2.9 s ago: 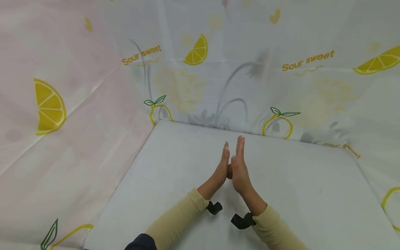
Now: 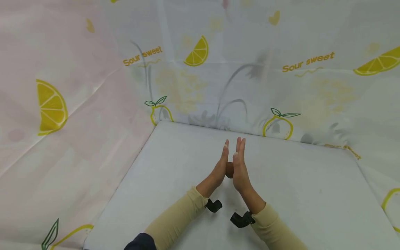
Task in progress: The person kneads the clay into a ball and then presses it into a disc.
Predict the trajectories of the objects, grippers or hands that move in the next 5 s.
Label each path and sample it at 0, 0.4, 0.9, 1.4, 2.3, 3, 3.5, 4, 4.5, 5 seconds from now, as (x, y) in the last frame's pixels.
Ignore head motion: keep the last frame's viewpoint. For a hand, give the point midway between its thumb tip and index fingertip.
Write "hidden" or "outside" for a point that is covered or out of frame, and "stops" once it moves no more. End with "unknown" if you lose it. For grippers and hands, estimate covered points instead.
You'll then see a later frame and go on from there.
right hand: (238, 145) (243, 139) (237, 147) (240, 142) (235, 149) (245, 139) (242, 145) (237, 150) (245, 141) (243, 145)

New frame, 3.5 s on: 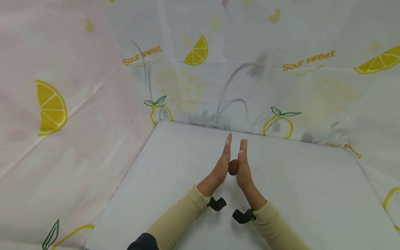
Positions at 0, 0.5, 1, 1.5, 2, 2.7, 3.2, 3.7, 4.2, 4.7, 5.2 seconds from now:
right hand: (242, 145) (237, 149) (245, 140) (243, 144) (237, 148) (246, 138) (237, 148) (235, 149) (243, 142) (237, 150) (237, 146)

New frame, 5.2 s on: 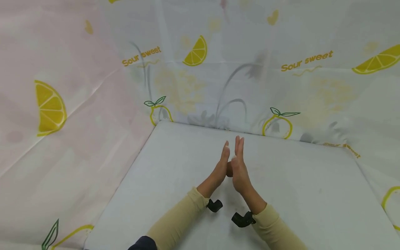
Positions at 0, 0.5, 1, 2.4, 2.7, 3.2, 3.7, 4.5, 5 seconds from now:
brown clay lump: (230, 169) (234, 167) (228, 167) (230, 168) (232, 167) (238, 168) (232, 167) (238, 168) (232, 168)
left hand: (224, 144) (226, 144) (223, 135) (225, 137) (225, 141) (229, 148) (224, 137) (229, 148) (224, 137)
right hand: (236, 146) (241, 141) (235, 150) (238, 151) (240, 147) (247, 140) (240, 149) (246, 140) (239, 151)

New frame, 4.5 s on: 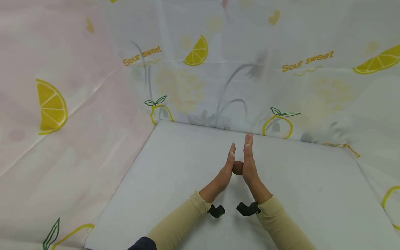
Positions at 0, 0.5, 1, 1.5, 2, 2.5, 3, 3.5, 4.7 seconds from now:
brown clay lump: (238, 168) (233, 168) (231, 168) (236, 166) (230, 166) (232, 168) (237, 166) (231, 167) (229, 168)
left hand: (229, 147) (225, 137) (225, 140) (226, 144) (222, 134) (224, 142) (227, 145) (225, 137) (223, 139)
right hand: (247, 140) (240, 151) (238, 149) (244, 141) (238, 151) (241, 146) (246, 139) (239, 150) (237, 152)

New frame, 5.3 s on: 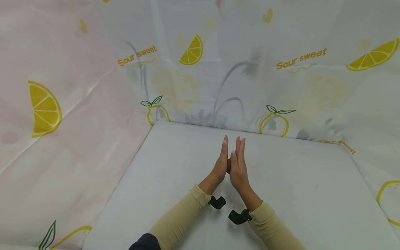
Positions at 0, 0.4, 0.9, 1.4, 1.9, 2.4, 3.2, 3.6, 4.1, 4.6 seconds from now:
brown clay lump: (229, 166) (230, 166) (233, 165) (240, 167) (245, 170) (245, 173) hidden hidden hidden hidden
right hand: (236, 145) (237, 146) (239, 146) (244, 148) (250, 152) (249, 155) (239, 157) (237, 157) (236, 156) (234, 155)

